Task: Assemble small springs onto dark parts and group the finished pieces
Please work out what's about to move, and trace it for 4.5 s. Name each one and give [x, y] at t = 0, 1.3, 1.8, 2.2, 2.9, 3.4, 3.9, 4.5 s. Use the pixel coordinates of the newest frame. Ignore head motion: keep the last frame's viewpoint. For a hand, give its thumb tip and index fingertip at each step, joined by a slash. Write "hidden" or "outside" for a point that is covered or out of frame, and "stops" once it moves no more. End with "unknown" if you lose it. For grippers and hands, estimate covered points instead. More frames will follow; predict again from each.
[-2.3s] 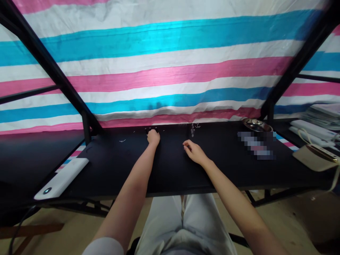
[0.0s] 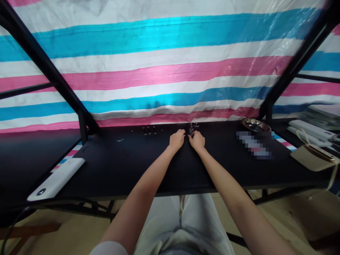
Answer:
dark cylindrical part: [185, 133] [177, 140] [174, 147] [172, 146] stops
small metal spring: [190, 135] [181, 141] [178, 145] [177, 145] hidden hidden hidden hidden
left hand: [185, 136]/[186, 134] [178, 142]/[180, 140] [177, 149]/[177, 145] [174, 147]/[174, 146] [174, 148]/[173, 147] [174, 148]/[174, 148] [174, 148]/[174, 148] [170, 148]/[173, 146]
right hand: [190, 135]/[192, 135] [183, 143]/[182, 143] [179, 146]/[179, 146] [180, 145]/[179, 145] [178, 150]/[171, 144] [178, 151]/[170, 145] [177, 151]/[169, 145] [175, 149]/[173, 144]

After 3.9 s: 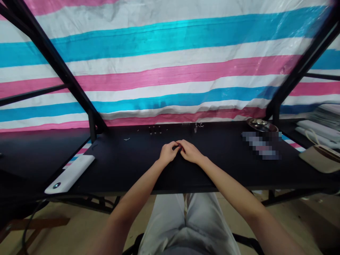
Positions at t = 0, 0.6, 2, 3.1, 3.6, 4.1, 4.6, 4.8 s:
dark cylindrical part: [177, 146] [177, 145] [163, 129] [161, 133] [158, 135] [164, 129] stops
left hand: [180, 147]/[179, 146] [175, 147]/[178, 144] [160, 136]/[161, 136] [157, 136]/[157, 136] stops
right hand: [183, 150]/[175, 143] [180, 148]/[178, 143] [163, 132]/[164, 131] [164, 136]/[160, 134] [161, 136]/[160, 137] [167, 132]/[165, 129] [164, 133]/[165, 133] [164, 133]/[165, 133]

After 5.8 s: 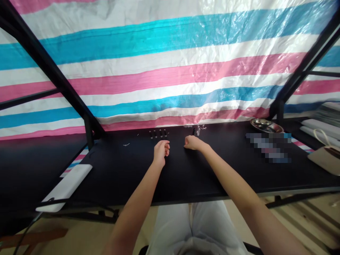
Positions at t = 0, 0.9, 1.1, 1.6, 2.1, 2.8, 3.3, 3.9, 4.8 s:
dark cylindrical part: [193, 131] [193, 131] [192, 132] [177, 141] [183, 142] [183, 146] [186, 148] [186, 147] [193, 143]
small metal spring: [198, 133] [198, 132] [198, 133] [197, 136] [190, 142] [190, 146] [189, 148] hidden hidden
left hand: [168, 142]/[168, 143] [193, 135]/[193, 132] [190, 137]/[190, 135] [179, 143]/[178, 141] [182, 142]/[180, 141] [185, 148]/[184, 145] [187, 151]/[188, 146] [187, 151]/[187, 147] [169, 144]/[169, 141]
right hand: [186, 147]/[186, 146] [197, 135]/[200, 134] [196, 134]/[200, 134] [197, 141]/[197, 141] [191, 146]/[190, 145] [192, 148]/[192, 148] [191, 150]/[191, 147] [189, 149]/[190, 148] [192, 146]/[193, 147]

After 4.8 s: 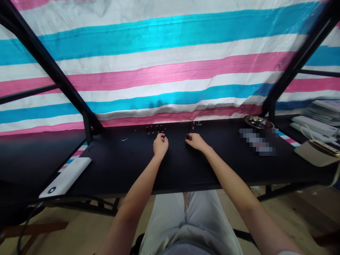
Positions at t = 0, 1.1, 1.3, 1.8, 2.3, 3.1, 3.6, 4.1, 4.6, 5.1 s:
dark cylindrical part: [188, 137] [166, 128] stops
dark cylindrical part: [190, 125] [190, 125] [190, 125] [190, 125] [190, 125] [190, 125] [188, 127] [185, 135] stops
small metal spring: [193, 127] [193, 127] [193, 127] [193, 127] [193, 127] [194, 127] [194, 128] [195, 132] [192, 133] [191, 134]
left hand: [165, 138]/[165, 136] [169, 143]/[170, 144] [169, 143]/[169, 144] [170, 142]/[170, 144] [181, 146]/[182, 143] [191, 131]/[190, 122] [187, 131]/[187, 130] [186, 137]/[186, 135] stops
right hand: [187, 140]/[188, 142] [166, 132]/[168, 131] [165, 132]/[168, 131] [172, 135]/[174, 135] [196, 131]/[196, 129] [192, 129]/[193, 127] [193, 130]/[193, 130] [195, 133]/[195, 133] [195, 136]/[194, 136] [194, 136]/[193, 136]

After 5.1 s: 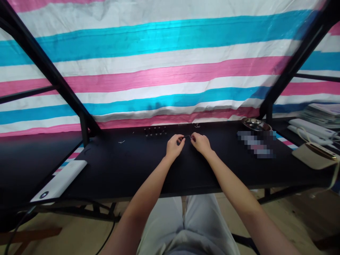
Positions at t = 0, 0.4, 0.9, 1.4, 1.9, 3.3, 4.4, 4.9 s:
dark cylindrical part: [183, 137] [184, 139] [185, 139] [185, 140] [184, 141] [176, 129] [172, 129] [171, 129]
left hand: [184, 140]/[184, 137] [184, 140]/[185, 139] [185, 141]/[185, 139] [185, 143]/[185, 141] [185, 143]/[185, 141] [158, 136]/[156, 134] [161, 137]/[160, 135] [162, 135]/[161, 135]
right hand: [192, 139]/[191, 139] [192, 139]/[191, 139] [189, 140]/[188, 140] [189, 141]/[188, 142] [189, 142]/[188, 143] [175, 131]/[175, 132] [172, 132]/[172, 133] [171, 133]/[172, 133]

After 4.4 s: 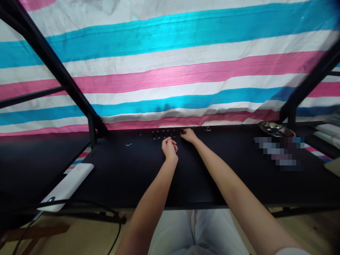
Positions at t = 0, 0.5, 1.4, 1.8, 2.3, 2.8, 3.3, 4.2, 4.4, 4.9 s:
left hand: [171, 141]/[170, 139] [172, 139]/[171, 138] [174, 138]/[172, 140] [177, 139]/[177, 142] [182, 142]/[181, 144] [191, 151]/[192, 151] [190, 151]/[190, 150] [180, 151]/[182, 151] [180, 151]/[182, 151] [182, 148]/[182, 150]
right hand: [181, 136]/[181, 136] [181, 136]/[181, 136] [242, 139]/[242, 140] [246, 141]/[245, 142] [215, 144]/[214, 140] [215, 144]/[214, 141] [215, 144]/[214, 140] [184, 137]/[185, 129] [180, 135]/[182, 127] [181, 138]/[179, 135]

